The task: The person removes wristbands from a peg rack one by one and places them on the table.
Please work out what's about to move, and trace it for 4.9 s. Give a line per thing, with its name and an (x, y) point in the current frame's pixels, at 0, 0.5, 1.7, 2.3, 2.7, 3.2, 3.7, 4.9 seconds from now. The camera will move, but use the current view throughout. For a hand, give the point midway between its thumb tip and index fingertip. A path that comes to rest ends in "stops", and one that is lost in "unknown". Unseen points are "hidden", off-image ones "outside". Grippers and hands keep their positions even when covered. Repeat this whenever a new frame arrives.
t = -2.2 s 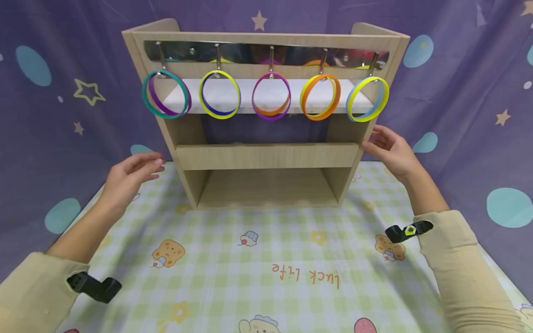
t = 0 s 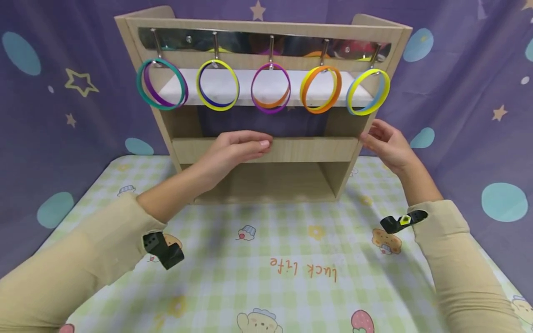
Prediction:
yellow wristband: (368, 92) (368, 92) (368, 92) (368, 92) (371, 91) (376, 92) (383, 91) (360, 141)
left hand: (262, 142) (284, 138) (318, 124) (350, 107) (347, 102) (362, 102) (366, 98) (337, 136)

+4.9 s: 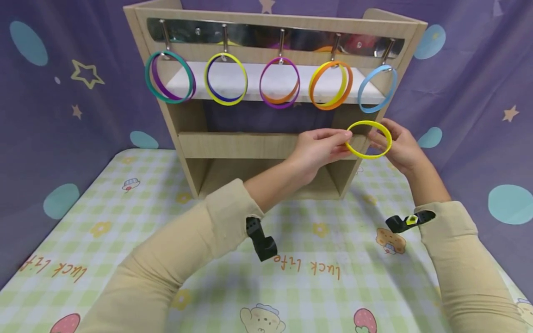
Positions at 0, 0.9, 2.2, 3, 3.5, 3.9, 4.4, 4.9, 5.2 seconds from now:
yellow wristband: (369, 140) (346, 180) (339, 217) stops
left hand: (345, 134) (329, 172) (324, 212) (318, 213) (327, 199) (335, 170) (349, 133) (357, 115) (362, 115)

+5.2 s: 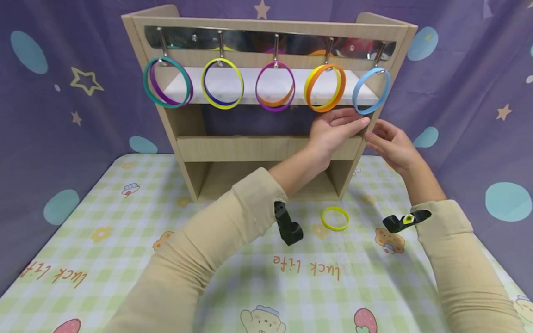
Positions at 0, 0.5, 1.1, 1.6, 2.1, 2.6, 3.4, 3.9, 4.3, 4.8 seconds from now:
light blue wristband: (371, 91) (374, 90) (365, 124) (368, 140) (363, 170) (344, 186) (324, 197) (314, 206) (309, 218) (307, 220)
left hand: (357, 116) (359, 109) (365, 106) (359, 133) (348, 161) (329, 177) (308, 187) (298, 198) (293, 209) (292, 210)

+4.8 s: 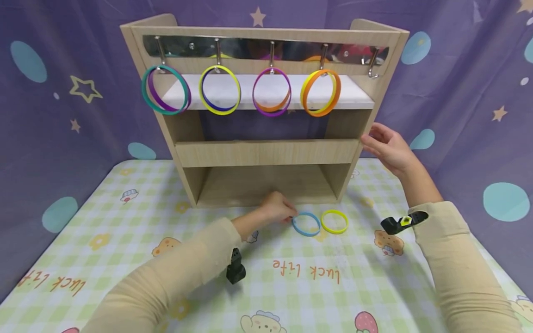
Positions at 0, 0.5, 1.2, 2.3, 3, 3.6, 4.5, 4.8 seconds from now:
orange wristband: (321, 93) (321, 93) (321, 93) (322, 93) (328, 93) (337, 93) (317, 140) (309, 157)
left hand: (291, 214) (299, 204) (307, 165) (306, 111) (308, 106) (311, 104) (293, 136) (287, 151)

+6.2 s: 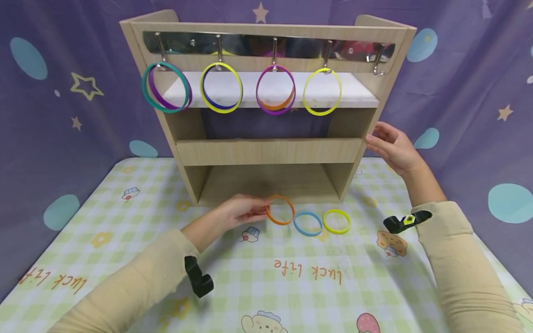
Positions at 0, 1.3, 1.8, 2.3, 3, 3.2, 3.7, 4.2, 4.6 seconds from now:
orange wristband: (280, 210) (279, 225) stops
yellow wristband: (322, 92) (322, 92) (322, 92) (322, 92) (322, 92) (324, 92) (328, 91) (341, 91) (336, 118)
left hand: (263, 204) (262, 211) (275, 186) (290, 141) (301, 111) (303, 109) (312, 107) (318, 103) (312, 117)

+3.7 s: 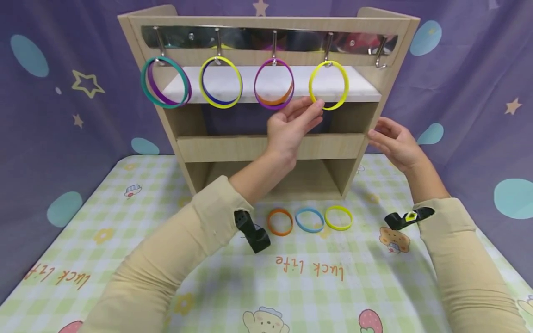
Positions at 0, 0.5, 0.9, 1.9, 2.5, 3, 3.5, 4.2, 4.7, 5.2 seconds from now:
yellow wristband: (329, 85) (343, 84) (337, 112) (296, 154) (279, 179) (261, 197) (253, 216) (247, 224) stops
left hand: (313, 102) (319, 98) (313, 112) (275, 151) (260, 173) (244, 189) (238, 207) (233, 213) (234, 198) (254, 170)

